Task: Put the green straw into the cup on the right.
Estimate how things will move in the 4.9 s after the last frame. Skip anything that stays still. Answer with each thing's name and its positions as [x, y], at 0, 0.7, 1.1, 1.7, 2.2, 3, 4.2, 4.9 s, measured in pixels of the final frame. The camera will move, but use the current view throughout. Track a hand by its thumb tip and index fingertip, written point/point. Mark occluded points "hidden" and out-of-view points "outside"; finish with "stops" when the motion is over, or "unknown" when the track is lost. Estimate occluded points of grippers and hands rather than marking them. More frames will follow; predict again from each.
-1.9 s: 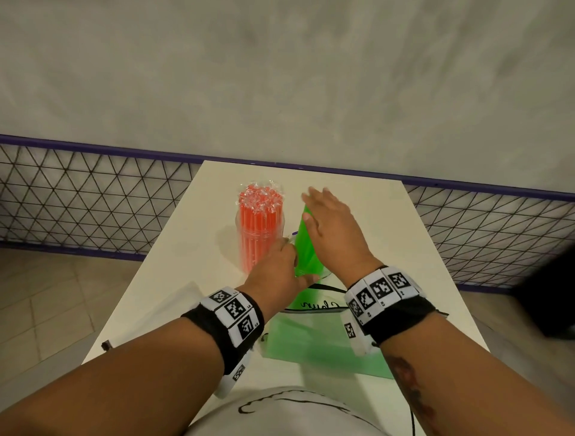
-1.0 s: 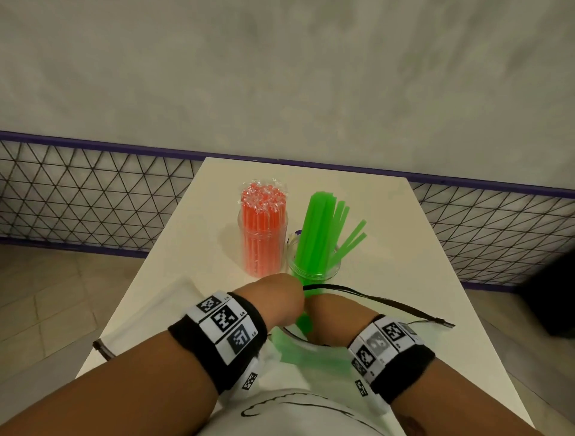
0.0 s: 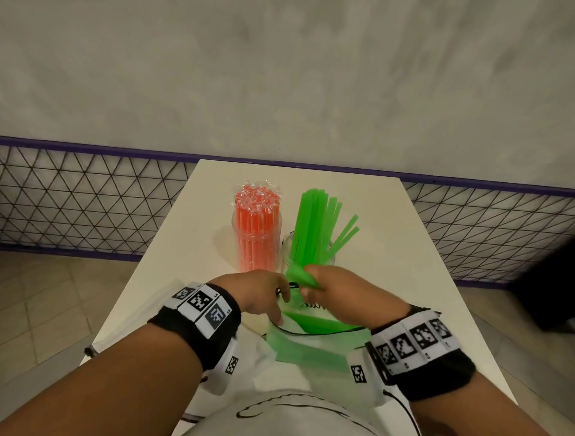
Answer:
translucent zip pouch with black zipper: [322, 342] [323, 336] [323, 336] [323, 336] [323, 336] [314, 355] [321, 333] [322, 333]
bunch of green straws: [303, 277] [355, 193] [370, 183] [347, 213] hidden hidden hidden hidden
bunch of green straws: hidden hidden hidden hidden hidden [286, 322] [304, 260] [353, 200]
left hand: [283, 322]/[288, 301] [310, 272]/[293, 263] [316, 270]/[294, 265] [317, 267]/[293, 268] [318, 266]/[296, 264] [268, 313]/[279, 315] [301, 314]/[290, 306] [307, 260]/[303, 252]
right hand: [299, 290]/[299, 293] [360, 154]/[358, 156] [389, 130]/[389, 139] [361, 168]/[365, 168] [295, 218]/[296, 178] [289, 323]/[293, 324] [306, 269]/[297, 268] [370, 162]/[370, 157]

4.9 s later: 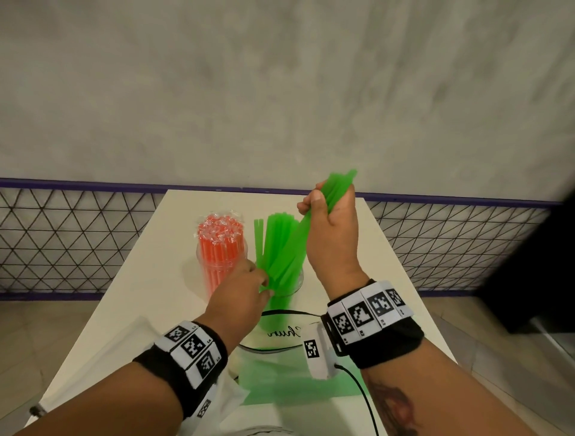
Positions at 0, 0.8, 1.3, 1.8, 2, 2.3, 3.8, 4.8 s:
translucent zip pouch with black zipper: [287, 360] [287, 360] [287, 360] [328, 336] [326, 333] [301, 376] [292, 357] [285, 379]
bunch of green straws: hidden hidden hidden [259, 361] [258, 360] [258, 349] hidden hidden
left hand: [272, 286]/[269, 278] [272, 290]/[268, 284] [263, 284]/[261, 289] [242, 332]/[273, 331] [244, 331]/[269, 323] [230, 335]/[256, 336] [276, 284]/[262, 274] [232, 333]/[245, 339]
right hand: [318, 191]/[317, 187] [277, 250]/[292, 211] [255, 293]/[258, 299] [274, 362]/[276, 353] [276, 353]/[275, 350] [274, 346]/[271, 344] [268, 215]/[280, 176] [262, 362]/[255, 328]

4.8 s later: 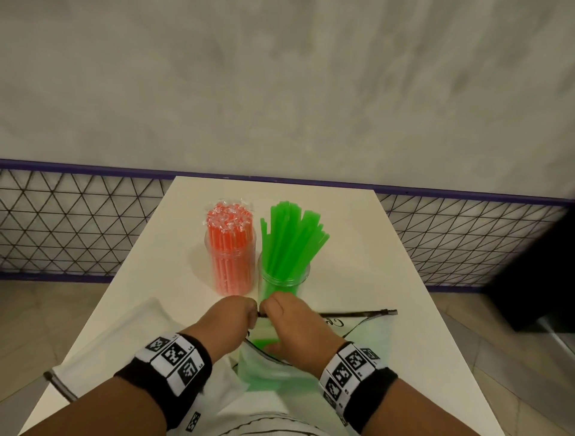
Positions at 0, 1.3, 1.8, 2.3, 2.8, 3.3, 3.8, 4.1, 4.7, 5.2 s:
translucent zip pouch with black zipper: [292, 369] [301, 364] [299, 346] [299, 346] [299, 346] [299, 346] [304, 370] [301, 379] [306, 366] [299, 354]
bunch of green straws: hidden [278, 335] [320, 212] [290, 220] hidden hidden hidden hidden hidden hidden
bunch of green straws: hidden hidden hidden hidden hidden hidden [268, 356] [276, 359] [277, 331] [329, 251]
left hand: [239, 321]/[252, 328] [263, 342]/[262, 316] [291, 295]/[264, 248] [298, 279]/[271, 233] [297, 280]/[271, 236] [298, 284]/[271, 239] [244, 339]/[265, 342] [263, 348]/[267, 342] [250, 357]/[258, 333] [299, 298]/[262, 245]
right hand: [269, 351]/[263, 317] [300, 333]/[290, 330] [304, 191]/[304, 187] [273, 198]/[307, 142] [249, 208]/[252, 181] [258, 211]/[264, 191] [275, 361]/[282, 350] [277, 365]/[279, 346] [293, 336]/[287, 331] [313, 233]/[310, 221]

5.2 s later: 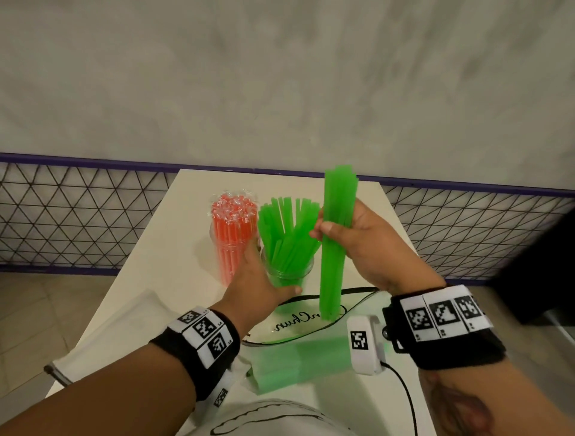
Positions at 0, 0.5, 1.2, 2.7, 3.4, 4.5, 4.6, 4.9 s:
translucent zip pouch with black zipper: [307, 342] [307, 342] [307, 342] [313, 358] [349, 332] [307, 334] stops
bunch of green straws: [335, 241] [323, 183] [312, 201] hidden hidden hidden hidden hidden
bunch of green straws: hidden hidden hidden hidden [277, 337] [341, 198] [338, 185] [336, 205]
left hand: [305, 289]/[267, 236] [306, 273]/[276, 226] [310, 265]/[288, 228] [257, 324]/[263, 331] [253, 348]/[278, 315] [309, 256]/[280, 221] [301, 252]/[287, 229] [288, 263]/[283, 228]
right hand: [318, 223]/[315, 211] [316, 158]/[320, 148] [298, 208]/[307, 202] [287, 337]/[284, 339] [292, 330]/[289, 324] [342, 158]/[342, 151] [349, 141]/[351, 133] [354, 163]/[354, 157]

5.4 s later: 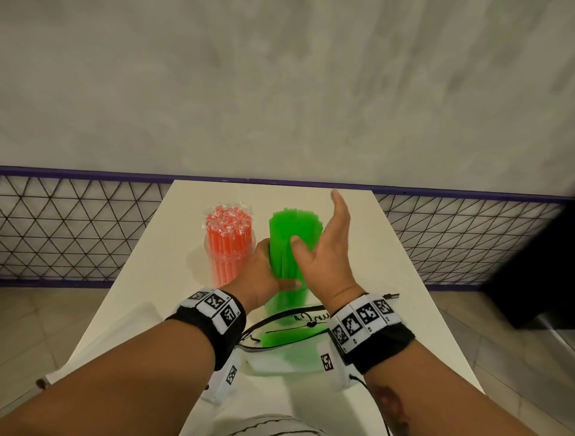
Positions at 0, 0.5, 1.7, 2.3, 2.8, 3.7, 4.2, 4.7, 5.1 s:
translucent zip pouch with black zipper: [304, 343] [304, 343] [338, 332] [310, 359] [309, 345] [309, 345] [309, 345] [311, 347] [340, 343]
bunch of green straws: hidden hidden [283, 348] [287, 317] [377, 219] hidden hidden hidden hidden
left hand: [306, 285]/[286, 246] [302, 285]/[286, 251] [273, 366]/[273, 319] [275, 359]/[275, 329] [306, 288]/[267, 231] [306, 290]/[285, 243] [308, 288]/[291, 243] [266, 327]/[251, 326] [273, 335]/[271, 332]
right hand: [295, 236]/[332, 194] [267, 279]/[291, 243] [302, 342]/[294, 339] [289, 325]/[287, 317] [378, 186]/[370, 188] [320, 232]/[343, 214] [281, 265]/[289, 239] [298, 305]/[309, 312] [295, 351]/[290, 341]

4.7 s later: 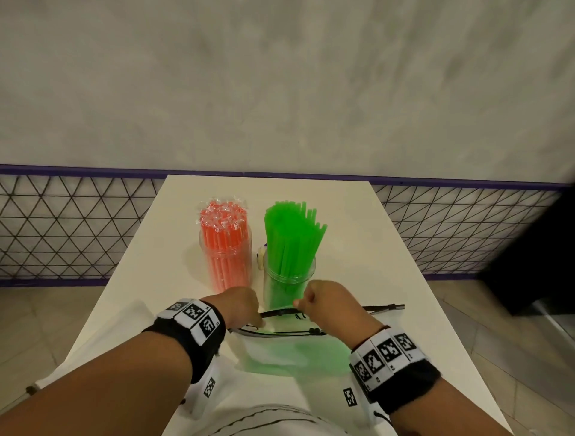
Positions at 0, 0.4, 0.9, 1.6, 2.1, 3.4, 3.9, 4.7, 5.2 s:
translucent zip pouch with black zipper: [310, 342] [339, 337] [307, 353] [304, 332] [304, 332] [294, 337] [330, 333] [304, 344] [306, 333]
bunch of green straws: hidden [278, 347] [285, 319] [377, 208] [333, 193] hidden hidden hidden hidden
bunch of green straws: hidden hidden hidden hidden hidden hidden [274, 347] [293, 295] [358, 212]
left hand: [264, 322]/[248, 322] [271, 331]/[269, 327] [264, 354]/[265, 329] [306, 284]/[277, 224] [303, 282]/[281, 233] [284, 306]/[271, 300] [250, 334]/[276, 328] [265, 331]/[264, 314] [314, 268]/[273, 214]
right hand: [296, 300]/[308, 306] [294, 345]/[289, 336] [295, 326]/[291, 322] [375, 184]/[367, 187] [325, 174]/[322, 176] [291, 313]/[293, 318] [292, 340]/[286, 336] [289, 307]/[286, 307] [352, 192]/[346, 194]

